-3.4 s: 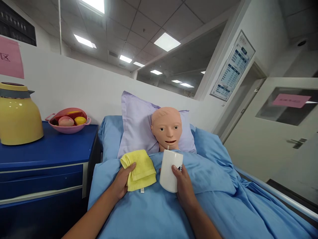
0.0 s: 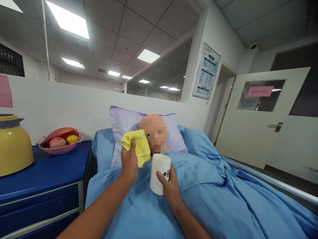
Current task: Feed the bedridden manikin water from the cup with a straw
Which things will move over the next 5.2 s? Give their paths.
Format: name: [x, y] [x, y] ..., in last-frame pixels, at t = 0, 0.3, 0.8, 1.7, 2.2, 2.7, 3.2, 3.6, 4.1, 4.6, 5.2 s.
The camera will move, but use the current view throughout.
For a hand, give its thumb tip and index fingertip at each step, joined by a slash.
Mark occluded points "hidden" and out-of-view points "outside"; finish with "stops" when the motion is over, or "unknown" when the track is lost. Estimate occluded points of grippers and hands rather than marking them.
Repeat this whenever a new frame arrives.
white cup with straw: [160, 174] [171, 172] [171, 171] [169, 171] [169, 173] [169, 171] [169, 172] [167, 175] [119, 158] [63, 157] [66, 156]
folded yellow cloth: [138, 146] [167, 140] [159, 146] [156, 146] [164, 149] [154, 149] [159, 147] [145, 155] [56, 151] [30, 170] [43, 168]
left hand: [134, 140]/[133, 137] [167, 146]/[172, 140] [159, 156]/[165, 150] [162, 160]/[165, 154] [165, 152]/[171, 146] [161, 154]/[166, 150] [164, 152]/[167, 148] [142, 155]/[149, 148] [60, 142]/[66, 140] [34, 161]/[42, 162] [43, 166]/[44, 154]
right hand: [157, 170]/[161, 163] [168, 168]/[172, 163] [168, 166]/[173, 162] [167, 167]/[172, 163] [167, 167]/[172, 163] [166, 167]/[171, 163] [167, 167]/[172, 162] [163, 170]/[169, 167] [110, 159]/[122, 151] [53, 159]/[68, 150] [57, 158]/[70, 151]

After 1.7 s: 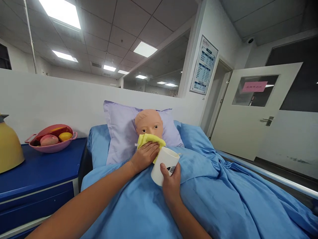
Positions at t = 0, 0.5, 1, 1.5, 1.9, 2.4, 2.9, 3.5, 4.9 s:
white cup with straw: [165, 167] [165, 168] [164, 167] [165, 167] [163, 170] [113, 155] [55, 155] [58, 154] [57, 156]
folded yellow cloth: [151, 141] [159, 144] [149, 145] [156, 142] [143, 152] [53, 150] [29, 171] [43, 168] [26, 170]
left hand: [157, 155]/[161, 150] [161, 147]/[167, 141] [156, 150]/[162, 145] [160, 147]/[163, 143] [137, 151]/[144, 144] [48, 140]/[56, 138] [22, 161]/[31, 162] [33, 166]/[34, 153] unknown
right hand: [162, 163]/[167, 158] [163, 163]/[168, 158] [161, 163]/[166, 158] [163, 162]/[168, 157] [158, 165]/[164, 162] [104, 156]/[117, 148] [43, 157]/[60, 148] [48, 157]/[62, 149] unknown

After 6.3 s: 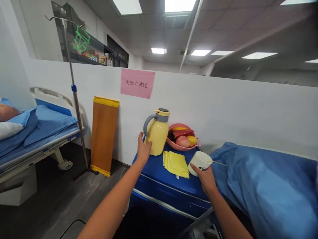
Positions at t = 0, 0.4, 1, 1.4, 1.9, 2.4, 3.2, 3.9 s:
white cup with straw: [200, 163] [198, 165] [186, 168] [178, 186] [178, 200] [178, 208] [175, 214] [180, 218]
yellow thermos jug with grey handle: [157, 133] [159, 137] [157, 149] [148, 160] [142, 173] [147, 178] [150, 178] [158, 183]
left hand: [150, 142]/[142, 133] [158, 124]/[154, 131] [165, 128]/[158, 133] [173, 139]/[163, 143] [190, 154]/[181, 160] [209, 166]/[196, 173] [218, 175]/[203, 176] [245, 189]/[215, 177]
right hand: [191, 164]/[198, 157] [191, 164]/[197, 158] [180, 174]/[190, 164] [174, 193]/[187, 184] [175, 212]/[191, 194] [173, 218]/[190, 199] [170, 222]/[186, 202] [176, 227]/[190, 205]

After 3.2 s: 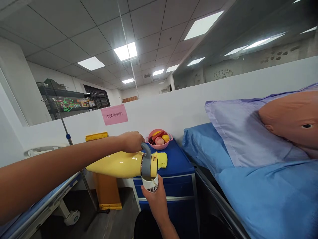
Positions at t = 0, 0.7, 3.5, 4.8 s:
white cup with straw: [151, 184] [153, 184] [223, 182] outside
folded yellow cloth: [162, 160] [162, 160] [189, 185] outside
yellow thermos jug with grey handle: [124, 164] [127, 164] [139, 146] [139, 146]
left hand: [142, 147]/[138, 150] [146, 147]/[143, 149] [180, 176]/[186, 180] [309, 183]/outside
right hand: [144, 185]/[153, 173] [146, 184]/[155, 174] [218, 186]/[222, 171] outside

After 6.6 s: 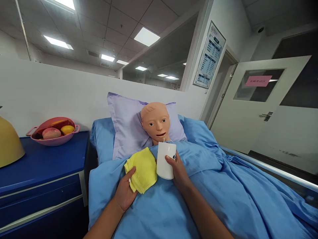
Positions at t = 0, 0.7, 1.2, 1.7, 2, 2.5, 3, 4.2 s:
white cup with straw: [166, 161] [165, 161] [166, 161] [165, 161] [170, 159] [177, 155] stops
folded yellow cloth: [142, 171] [141, 170] [142, 170] [141, 170] [141, 170] [158, 124] [163, 135] [168, 135]
left hand: [136, 168]/[142, 163] [137, 168]/[142, 163] [136, 169]/[141, 164] [137, 169]/[141, 164] [138, 168]/[141, 163] [160, 133]/[158, 125] [168, 145]/[169, 142] [168, 143]/[173, 137]
right hand: [165, 155]/[165, 147] [163, 157]/[164, 146] [165, 155]/[166, 147] [164, 156]/[166, 146] [167, 155]/[174, 142] [175, 152]/[179, 145] [180, 150]/[182, 145] [177, 150]/[180, 146]

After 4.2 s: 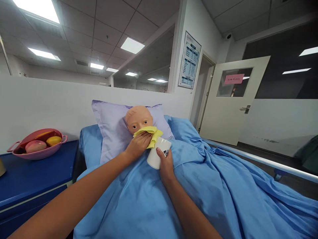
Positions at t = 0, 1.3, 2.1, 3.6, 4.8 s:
white cup with straw: [159, 153] [152, 157] [147, 159] stops
folded yellow cloth: [150, 135] [126, 160] [126, 165] stops
left hand: [150, 143]/[154, 137] [119, 157]/[123, 154] [118, 163]/[123, 159] stops
right hand: [158, 148]/[161, 144] [147, 155]/[153, 146] [141, 158]/[146, 147] [143, 155]/[147, 146] [143, 154]/[147, 147]

